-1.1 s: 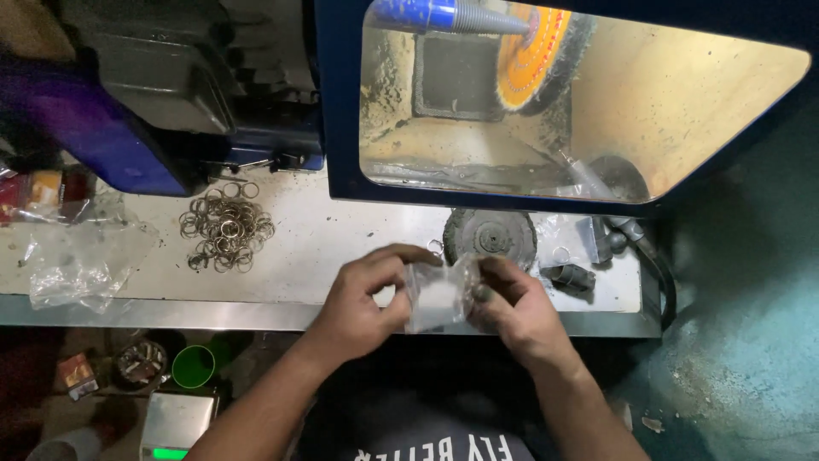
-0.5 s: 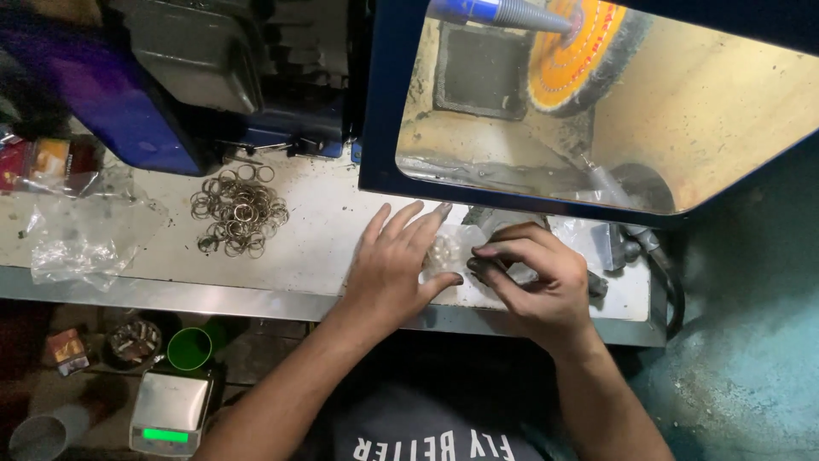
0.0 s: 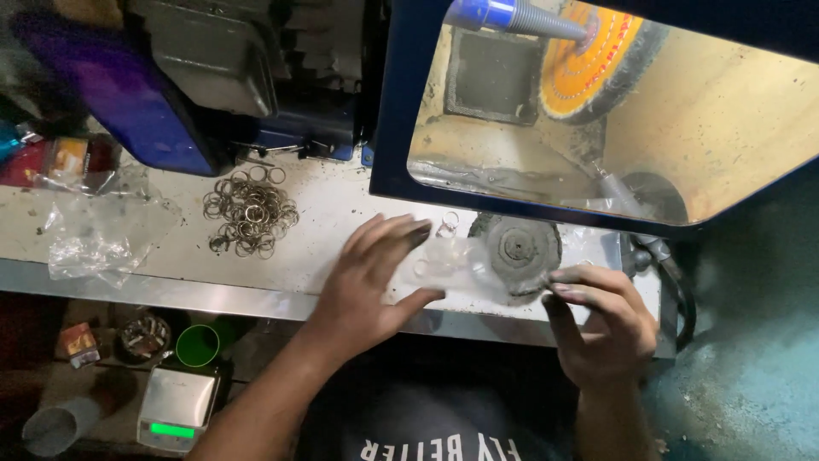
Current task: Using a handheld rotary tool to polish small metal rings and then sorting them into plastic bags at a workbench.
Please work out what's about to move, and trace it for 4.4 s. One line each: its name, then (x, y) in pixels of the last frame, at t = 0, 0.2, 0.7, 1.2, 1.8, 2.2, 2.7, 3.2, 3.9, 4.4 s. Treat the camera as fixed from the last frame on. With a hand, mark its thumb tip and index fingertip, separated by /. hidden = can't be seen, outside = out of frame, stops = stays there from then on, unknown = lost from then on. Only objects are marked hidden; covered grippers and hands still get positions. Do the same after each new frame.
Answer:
clear plastic bag: (450, 266) (225, 272) (74, 222) stops
small zip bag with red seal: (590, 250) (590, 250) (590, 250) (590, 250) (591, 260) (473, 344) (483, 341) (472, 359) (477, 242) (486, 247)
left hand: (436, 300)/(423, 228) (247, 304)/(199, 247) (95, 278)/(9, 236) unknown
right hand: (545, 292)/(566, 291) (610, 286)/(620, 271) (594, 270)/(609, 242) (580, 273)/(582, 245) (583, 281)/(589, 267) (488, 370)/(506, 346) (497, 372)/(516, 375) (483, 392)/(509, 385) (500, 256)/(500, 240) (519, 252)/(530, 249)

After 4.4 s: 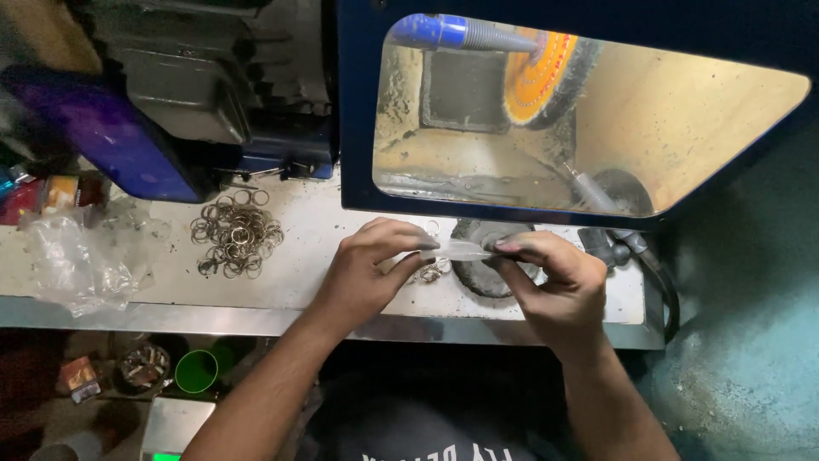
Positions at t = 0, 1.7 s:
right hand: (492, 254)/(500, 250) (518, 347)/(533, 324)

